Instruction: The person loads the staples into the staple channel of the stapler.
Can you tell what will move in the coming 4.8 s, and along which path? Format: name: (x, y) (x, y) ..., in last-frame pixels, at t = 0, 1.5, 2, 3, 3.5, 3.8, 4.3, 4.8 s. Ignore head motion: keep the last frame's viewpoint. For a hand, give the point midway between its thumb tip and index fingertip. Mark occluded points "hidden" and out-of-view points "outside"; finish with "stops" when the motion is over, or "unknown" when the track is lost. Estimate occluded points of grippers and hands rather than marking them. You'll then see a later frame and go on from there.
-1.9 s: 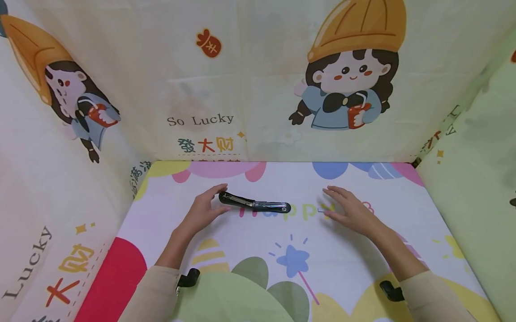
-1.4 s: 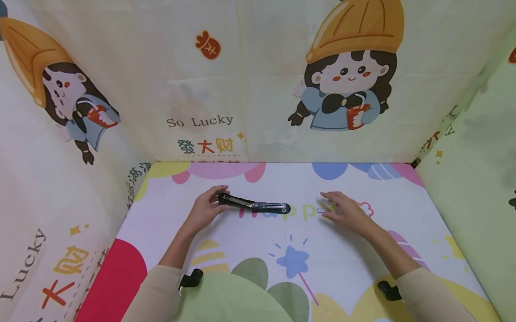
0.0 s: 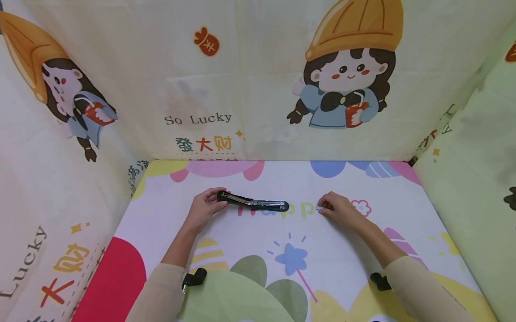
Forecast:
strip of silver staples: (320, 208) (288, 198) (272, 198) (260, 201) stops
right hand: (321, 211) (287, 201) (270, 201) (260, 205) stops

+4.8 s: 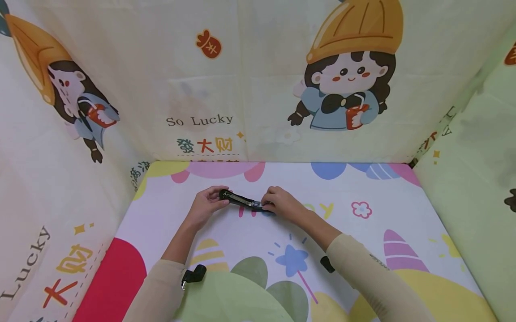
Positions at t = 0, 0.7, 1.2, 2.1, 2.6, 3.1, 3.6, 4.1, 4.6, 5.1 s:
black stapler: (253, 205) (253, 205) (254, 205) (254, 206) (255, 206) (255, 206) (257, 205) (261, 205) (267, 204) (271, 203)
strip of silver staples: (260, 204) (260, 204) (262, 204) (276, 205) stops
left hand: (227, 196) (227, 197) (228, 197) (227, 197) (228, 197) (229, 195) (234, 193) (245, 192) (260, 195) (273, 198)
right hand: (262, 209) (260, 209) (265, 210) (277, 211) (284, 209) stops

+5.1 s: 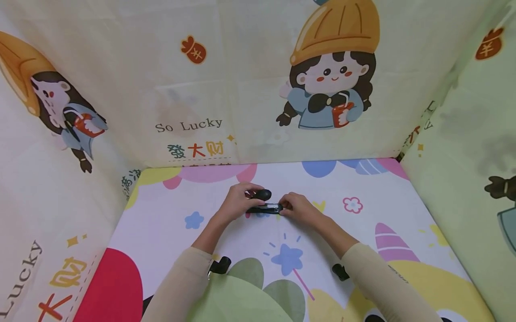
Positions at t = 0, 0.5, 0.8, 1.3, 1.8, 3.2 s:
left hand: (264, 198) (271, 201) (272, 203) (271, 204) (271, 206) (260, 198)

